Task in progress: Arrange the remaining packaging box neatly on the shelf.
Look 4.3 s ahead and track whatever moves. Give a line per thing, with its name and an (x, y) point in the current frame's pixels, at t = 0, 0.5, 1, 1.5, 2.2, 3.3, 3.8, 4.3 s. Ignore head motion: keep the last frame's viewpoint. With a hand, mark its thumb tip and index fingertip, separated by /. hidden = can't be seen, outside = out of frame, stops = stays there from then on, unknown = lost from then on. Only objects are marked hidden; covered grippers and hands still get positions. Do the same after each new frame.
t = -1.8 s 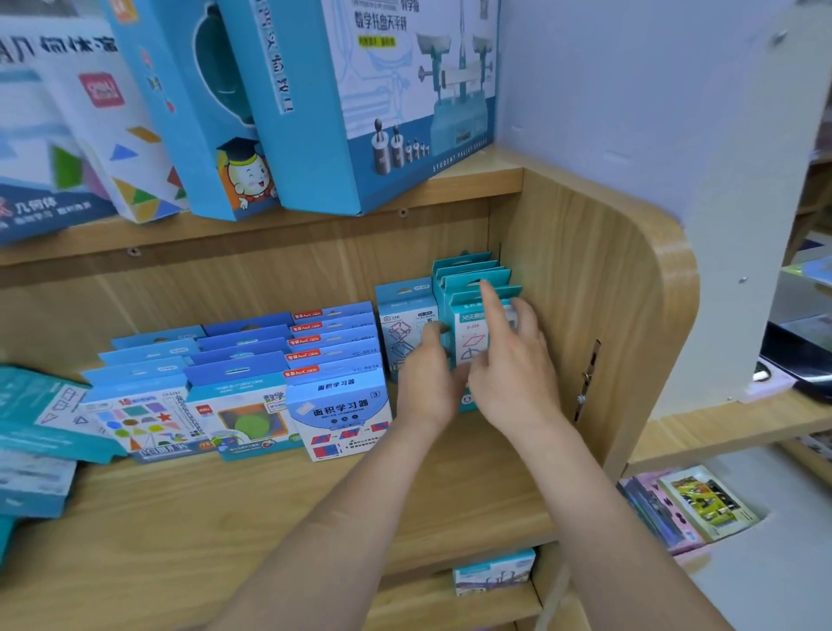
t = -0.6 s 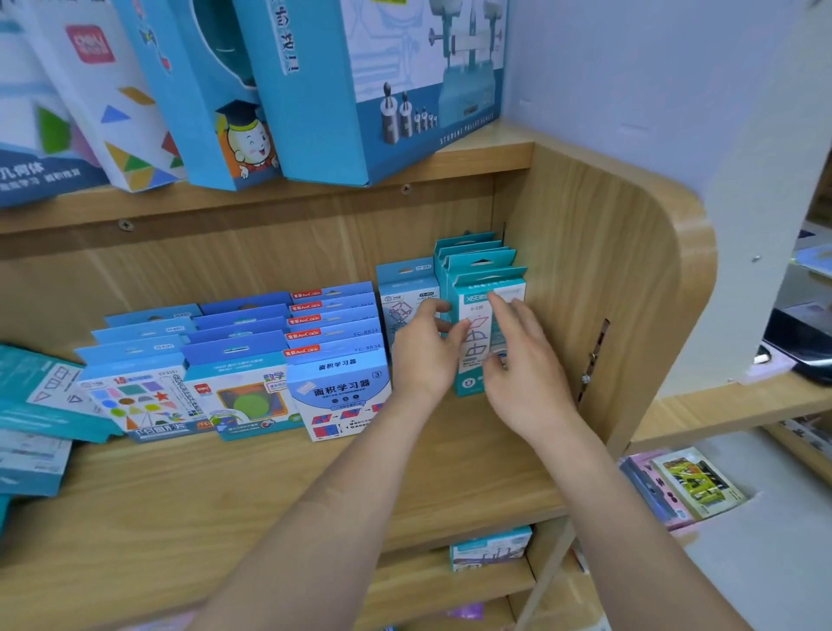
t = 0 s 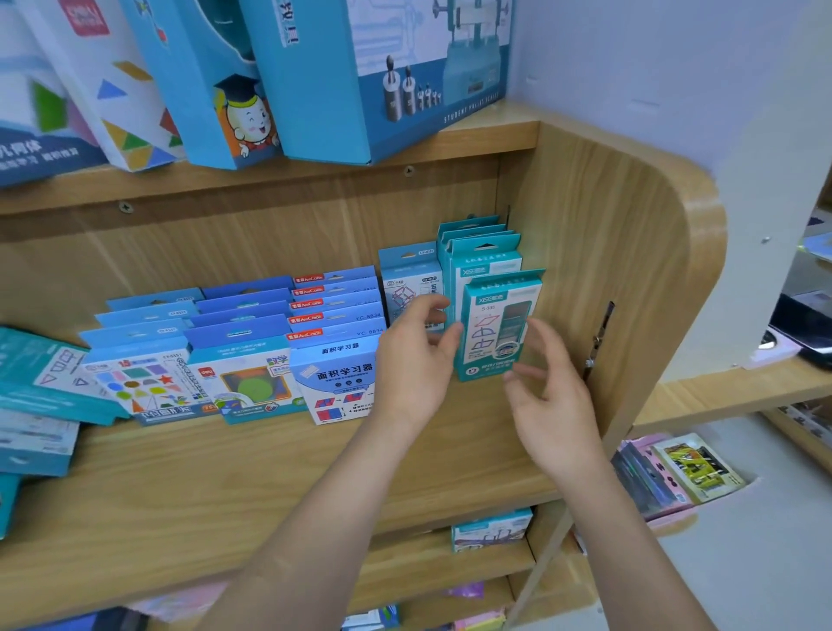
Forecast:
teal geometry box: (55, 377) (55, 377) (55, 377) (55, 377) outside outside outside outside
teal geometry box: hidden hidden outside outside outside outside (16, 418) (14, 436)
left hand: (458, 324)/(447, 301) (406, 403)/(415, 400) (148, 457)/(169, 442) outside outside outside outside outside
right hand: (506, 372)/(524, 313) (453, 410)/(448, 371) (225, 435)/(209, 403) (5, 475)/(43, 391) outside/(4, 344) outside outside outside/(29, 371)

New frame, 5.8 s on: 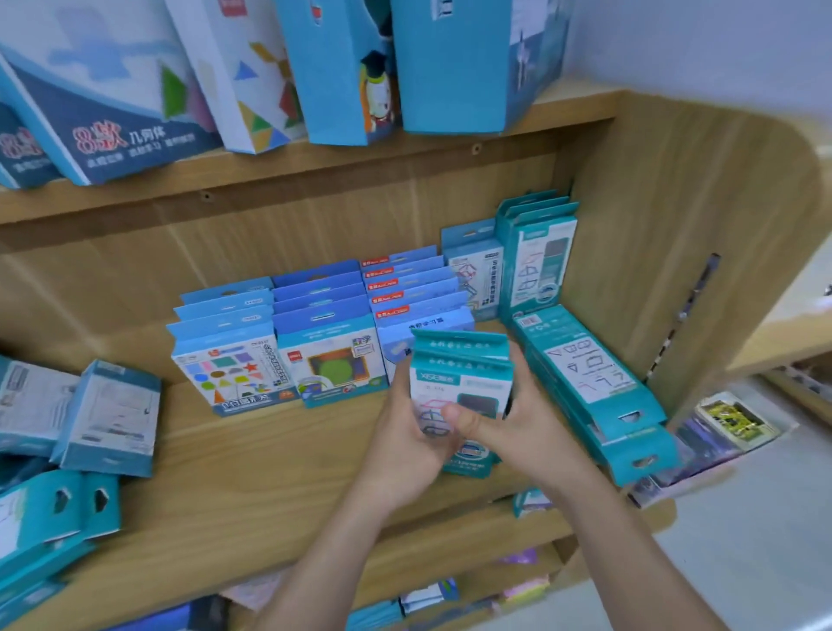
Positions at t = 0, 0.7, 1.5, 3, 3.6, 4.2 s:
pair of teal geometry boxes: (591, 380) (615, 374) (622, 287) (705, 192) stops
teal geometry box: (459, 341) (777, 352) (723, 320) (589, 239) (558, 233) (574, 230)
teal geometry box: (460, 410) (763, 457) (704, 410) (585, 292) (575, 313) (583, 301)
left hand: (460, 436)/(440, 368) (616, 486)/(649, 413) (569, 248)/(564, 231) (597, 316)/(543, 271) (567, 341)/(519, 273) (582, 317)/(539, 241)
right hand: (443, 411)/(462, 345) (753, 453)/(742, 399) (693, 418)/(680, 370) (572, 310)/(597, 245) (552, 266)/(569, 200) (579, 272)/(580, 205)

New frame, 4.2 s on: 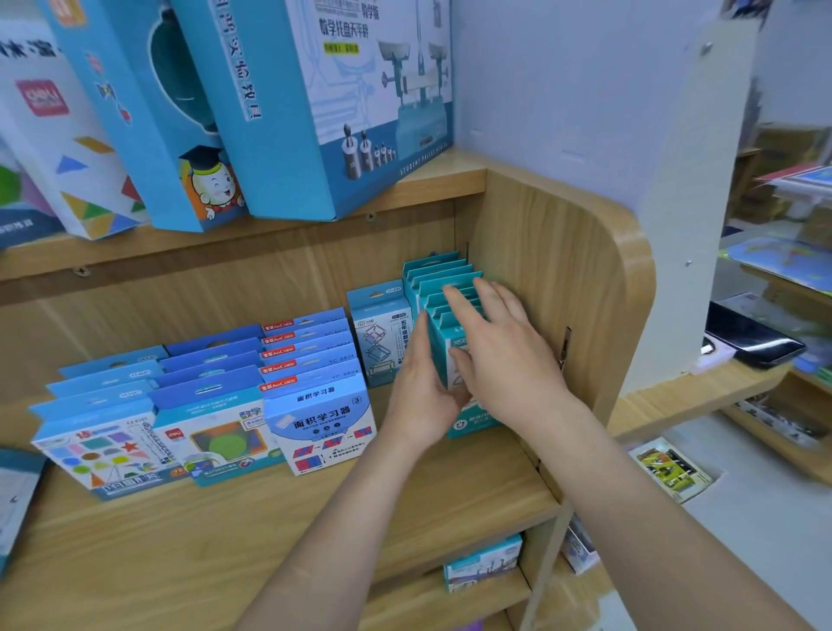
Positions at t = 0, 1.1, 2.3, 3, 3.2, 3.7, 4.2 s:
teal geometry box: (445, 301) (470, 313) stops
teal geometry box: (465, 368) (475, 374) (513, 495) stops
light blue math kit box: (16, 501) (16, 501) (16, 501) (16, 501) (16, 501) outside outside
left hand: (471, 382)/(426, 306) (458, 359)/(456, 315) (395, 411)/(419, 399) outside outside outside outside
right hand: (456, 341)/(452, 275) (486, 393)/(489, 335) (465, 436)/(454, 403) (125, 574)/(82, 557) outside outside outside

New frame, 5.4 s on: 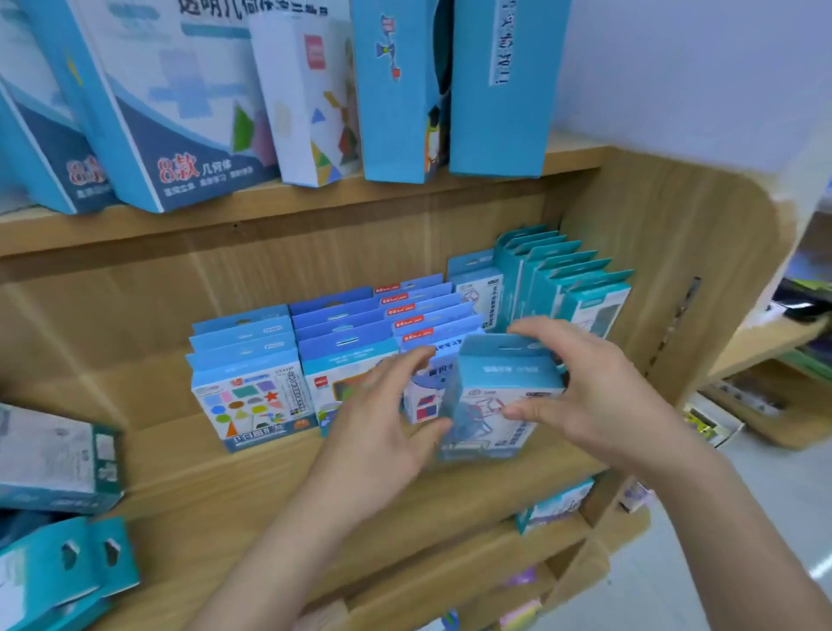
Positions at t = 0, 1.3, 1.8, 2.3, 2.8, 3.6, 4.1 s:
teal geometry box: (588, 278) hidden (573, 309) (567, 305) (590, 307) (559, 275) hidden
teal geometry box: (598, 312) (598, 312) (598, 312) (598, 312) (632, 407) (588, 331) (587, 324)
light blue math kit box: (501, 397) (500, 315) (502, 306) stops
left hand: (450, 418)/(439, 346) (501, 290)/(489, 257) (495, 291)/(493, 244) (560, 351)/(580, 344) (609, 440)/(603, 403) (571, 323)/(544, 299) (557, 335)/(530, 296)
right hand: (496, 414)/(495, 334) (537, 311)/(526, 254) (563, 291)/(561, 244) (588, 290)/(570, 256) (595, 285)/(591, 244) (581, 269)/(569, 256) (601, 273)/(577, 259)

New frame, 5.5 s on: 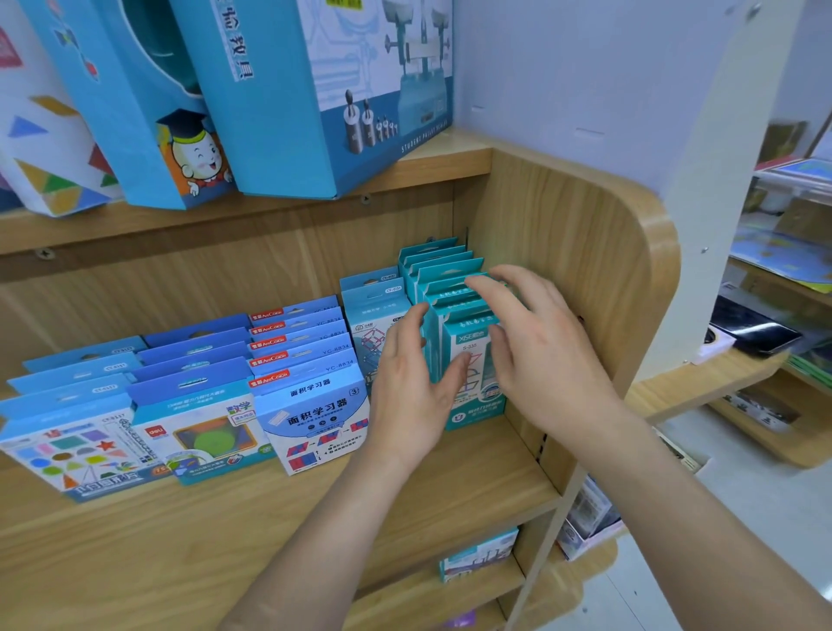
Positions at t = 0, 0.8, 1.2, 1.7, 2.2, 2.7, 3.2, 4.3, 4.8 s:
left hand: (466, 353)/(427, 304) (474, 380)/(445, 352) (476, 384)/(441, 352) (431, 391)/(427, 371) (225, 459)/(248, 442) outside outside outside outside
right hand: (496, 340)/(475, 279) (503, 422)/(505, 359) (496, 430)/(499, 368) (487, 429)/(480, 381) (313, 475)/(291, 443) outside outside outside outside

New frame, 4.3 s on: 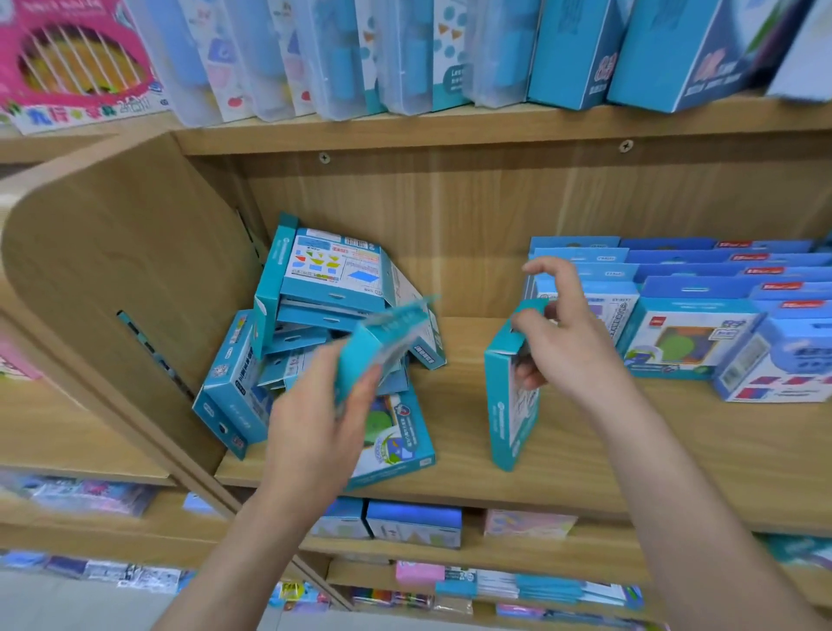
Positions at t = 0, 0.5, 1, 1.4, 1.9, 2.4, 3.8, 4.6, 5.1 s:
teal geometry box: (515, 386) (505, 374) (516, 353) (547, 373) (561, 355) (528, 304) outside outside outside
teal geometry box: (381, 349) (388, 361) (429, 365) (474, 368) (520, 356) (527, 374) outside outside outside
left hand: (377, 361)/(363, 356) (354, 332)/(369, 327) (407, 338)/(409, 319) (452, 335)/(462, 317) (501, 335)/(494, 290) (507, 374)/(496, 304) outside outside outside
right hand: (521, 312)/(516, 280) (510, 316)/(506, 307) (531, 280)/(535, 288) (565, 278)/(568, 313) (586, 270)/(556, 301) (539, 370)/(546, 331) outside outside outside

